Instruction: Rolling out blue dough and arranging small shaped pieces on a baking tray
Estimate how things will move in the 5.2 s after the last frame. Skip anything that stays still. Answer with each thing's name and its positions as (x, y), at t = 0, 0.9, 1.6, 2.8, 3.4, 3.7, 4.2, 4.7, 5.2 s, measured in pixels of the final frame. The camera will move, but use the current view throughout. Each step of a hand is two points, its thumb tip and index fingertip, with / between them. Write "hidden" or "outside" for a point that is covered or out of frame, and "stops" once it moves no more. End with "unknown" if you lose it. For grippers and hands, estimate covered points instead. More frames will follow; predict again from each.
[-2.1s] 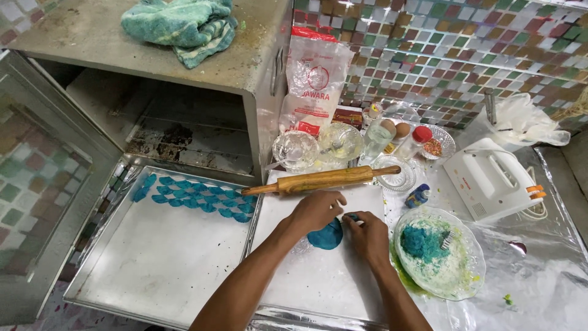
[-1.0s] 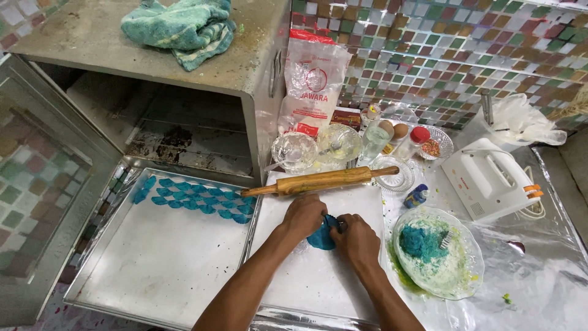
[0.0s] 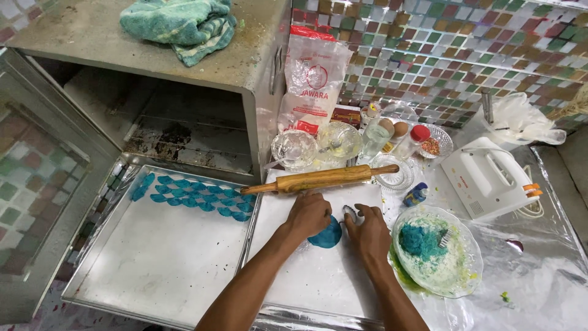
leaf-shaped blue dough piece: hidden (337, 212) (311, 203) (239, 226) stops
left hand: (331, 214)/(328, 213) (338, 221)/(339, 210) (311, 207)/(313, 198) (235, 226)/(235, 221) (230, 225)/(231, 220) (226, 226)/(230, 219) (213, 251)/(230, 223) (213, 246)/(223, 225) (298, 240)/(301, 229)
right hand: (348, 216)/(356, 208) (341, 214)/(338, 212) (332, 218)/(328, 221) (332, 223)/(327, 225) (332, 223)/(327, 225) (332, 223)/(327, 226) (333, 223)/(328, 229) (348, 216)/(346, 215) (353, 223)/(352, 215)

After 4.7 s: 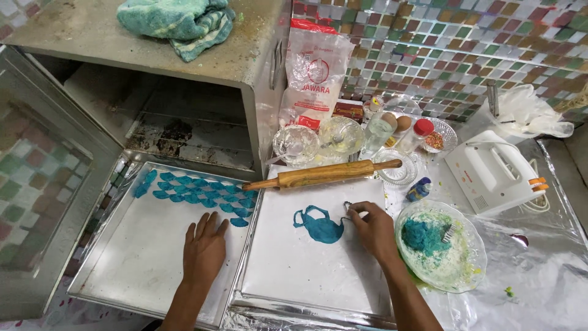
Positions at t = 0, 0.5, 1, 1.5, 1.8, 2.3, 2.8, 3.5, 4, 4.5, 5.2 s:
small metal cookie cutter: (350, 208) (351, 208) (343, 210) (326, 230) (320, 228) (317, 226) (315, 225) (314, 226) (314, 226) (313, 223) (333, 210)
left hand: (217, 241)/(226, 220) (301, 235)/(304, 224) (299, 204)/(298, 202) (303, 207)/(304, 209) (304, 214)/(304, 217) (303, 216)/(299, 218) (302, 216)/(300, 220) (308, 219)/(296, 216) (308, 220)/(287, 208) (307, 213)/(288, 222) (297, 214)/(301, 209)
right hand: (350, 211)/(349, 210) (356, 218)/(355, 210) (348, 221)/(345, 216) (323, 234)/(321, 230) (318, 234)/(318, 230) (314, 231)/(316, 220) (316, 229)/(316, 221) (315, 229)/(316, 231) (313, 228)/(319, 233) (311, 231)/(316, 224) (329, 223)/(330, 211)

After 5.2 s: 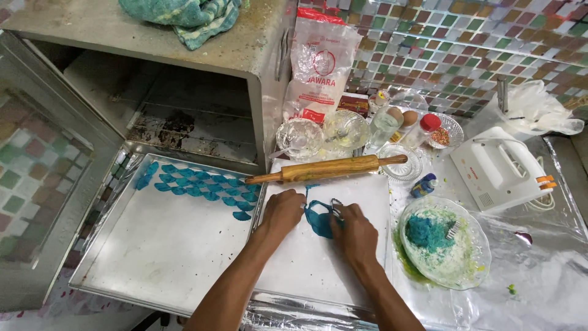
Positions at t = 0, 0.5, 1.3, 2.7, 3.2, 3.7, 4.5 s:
leaf-shaped blue dough piece: hidden hidden (318, 212) (317, 208) (319, 205) (324, 208) (255, 200)
left hand: (299, 209)/(304, 205) (309, 206)/(310, 208) (312, 222)/(317, 215) (314, 209)/(316, 202) (316, 211)/(316, 201) (321, 213)/(330, 200) (250, 208)/(251, 199)
right hand: (332, 219)/(334, 207) (320, 222)/(318, 213) (324, 211)/(320, 207) (327, 212)/(327, 198) (323, 213)/(321, 211) (332, 206)/(328, 207) (333, 205)/(326, 208)

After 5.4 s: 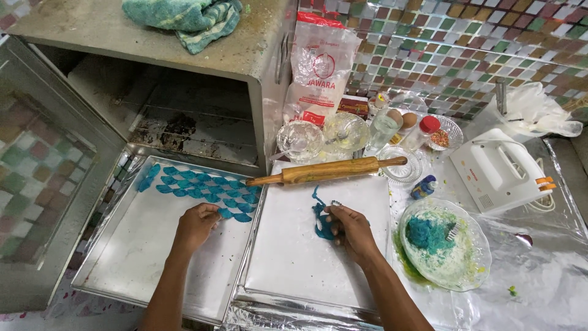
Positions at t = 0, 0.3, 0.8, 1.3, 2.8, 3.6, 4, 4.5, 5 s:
small metal cookie cutter: (336, 205) (336, 205) (336, 205) (336, 205) (340, 207) (334, 226) stops
left hand: (218, 216)/(218, 211) (217, 217)/(219, 212) (217, 216)/(218, 210) (211, 216)/(214, 207) (311, 220)/(315, 209) (317, 219)/(321, 216) (320, 218)/(311, 211) (319, 217)/(305, 214) (320, 215)/(306, 213)
right hand: (332, 208)/(324, 208) (332, 209)/(325, 210) (332, 209)/(324, 210) (336, 208)/(329, 209) (346, 218)/(343, 215) (340, 232)/(337, 229) (338, 230)/(336, 218) stops

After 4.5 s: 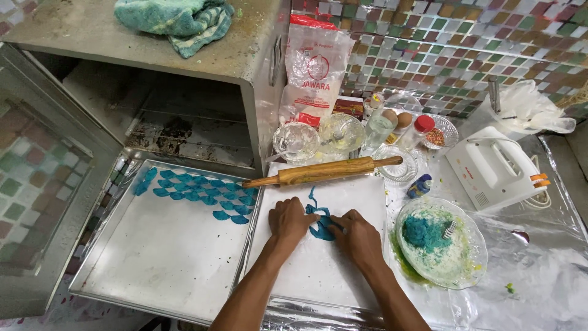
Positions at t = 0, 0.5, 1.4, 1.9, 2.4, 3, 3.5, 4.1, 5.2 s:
small metal cookie cutter: (328, 222) (328, 222) (327, 221) (326, 222) (336, 216) stops
left hand: (316, 216)/(302, 214) (317, 215)/(303, 213) (315, 214)/(302, 212) (319, 207)/(302, 216) (312, 207)/(303, 214) (311, 216)/(313, 218) (315, 213)/(313, 216) (320, 220)/(317, 221) (323, 226)/(322, 222)
right hand: (333, 227)/(332, 219) (333, 226)/(331, 221) (331, 228)/(331, 222) (328, 227)/(330, 218) (332, 224)/(337, 215) (335, 225)/(335, 220) (327, 231)/(323, 226) (331, 220)/(328, 219) (341, 223)/(336, 222)

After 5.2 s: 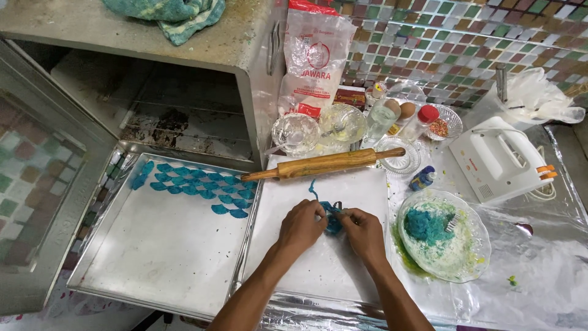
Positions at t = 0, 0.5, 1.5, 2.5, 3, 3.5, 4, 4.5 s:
leaf-shaped blue dough piece: (330, 212) (324, 208) (302, 204) (206, 203) stops
left hand: (323, 220)/(322, 216) (318, 207)/(317, 198) (297, 208)/(298, 200) (201, 204)/(199, 199) (197, 202)/(198, 198) (197, 202)/(198, 198) (188, 205)/(189, 203) (253, 208)/(255, 200)
right hand: (341, 216)/(336, 215) (335, 219)/(335, 208) (334, 216)/(328, 213) (342, 214)/(334, 213) (340, 215)/(333, 213) (341, 215)/(335, 214) (345, 212)/(339, 211) (350, 216)/(339, 201)

